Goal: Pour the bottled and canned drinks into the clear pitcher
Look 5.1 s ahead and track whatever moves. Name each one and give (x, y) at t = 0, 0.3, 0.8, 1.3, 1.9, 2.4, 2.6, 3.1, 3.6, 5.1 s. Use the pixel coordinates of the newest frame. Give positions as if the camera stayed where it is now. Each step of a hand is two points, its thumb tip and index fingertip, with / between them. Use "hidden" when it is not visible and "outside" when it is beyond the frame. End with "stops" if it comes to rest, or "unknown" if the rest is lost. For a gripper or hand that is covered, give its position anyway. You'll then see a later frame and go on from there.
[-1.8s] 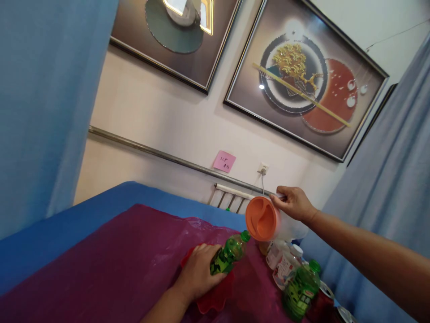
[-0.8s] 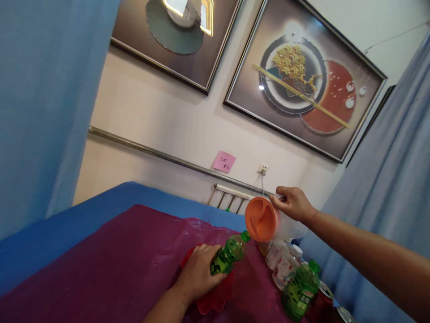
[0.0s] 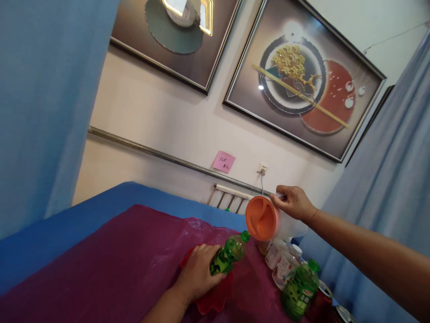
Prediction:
clear pitcher with orange lid: (277, 222) (277, 222) (276, 222) (276, 221) (276, 221) (275, 221) (273, 221) (270, 218) stops
right hand: (270, 196)/(285, 203) (270, 197)/(284, 202) (269, 198)/(284, 203) (270, 197)/(284, 203) (269, 198)/(283, 204) (268, 198)/(282, 204) (267, 198)/(280, 203) (264, 196)/(277, 199) (263, 197)/(276, 200) (258, 199)/(268, 199)

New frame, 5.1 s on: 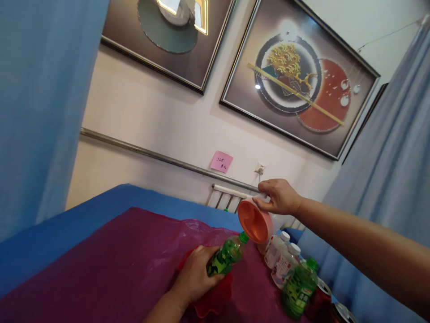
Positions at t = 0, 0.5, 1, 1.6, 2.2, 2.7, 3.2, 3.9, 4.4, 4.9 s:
green plastic bottle: (225, 257) (225, 256) (222, 251) (218, 247) (220, 238) (223, 220) (216, 215) (257, 265) (321, 293) (329, 306)
clear pitcher with orange lid: (265, 217) (265, 217) (267, 213) (260, 255) (263, 249) stops
left hand: (219, 278)/(223, 252) (219, 275)/(224, 253) (217, 268)/(220, 245) (218, 257)/(212, 237) (223, 249)/(211, 231) (228, 232)/(214, 216) (222, 228)/(208, 212) (250, 284)/(242, 249) (259, 302)/(256, 261) (253, 279)/(250, 258)
right hand: (255, 200)/(266, 199) (253, 202)/(264, 201) (271, 189)/(282, 199) (284, 264)/(279, 267) unknown

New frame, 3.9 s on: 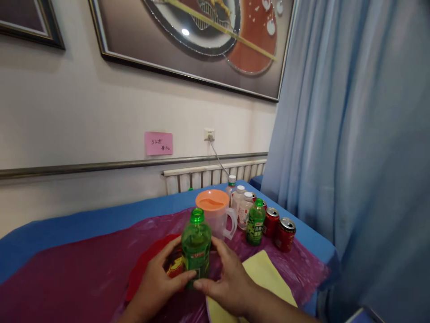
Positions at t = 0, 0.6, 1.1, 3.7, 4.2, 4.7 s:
green plastic bottle: (196, 249) (257, 238) (272, 235) (273, 242) stops
left hand: (193, 269)/(186, 237) (206, 278)/(202, 241) (195, 263)/(193, 243) (76, 293)/outside unknown
right hand: (196, 287)/(204, 238) (250, 252)/(258, 234) (268, 238)/(276, 231) (236, 284)/(229, 290) (233, 288)/(226, 291) (212, 279)/(202, 262)

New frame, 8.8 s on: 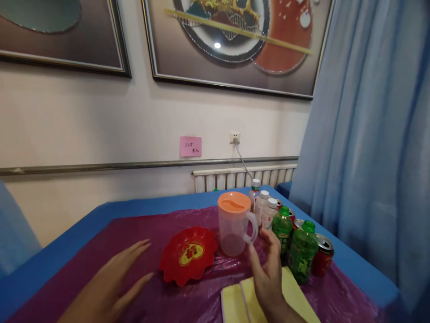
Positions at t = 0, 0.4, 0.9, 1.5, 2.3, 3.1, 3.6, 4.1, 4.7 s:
right hand: (251, 251)/(258, 234) (252, 220)/(246, 230) (251, 220)/(246, 233) (250, 221)/(245, 232) (253, 219)/(248, 231) (252, 223)/(246, 233) stops

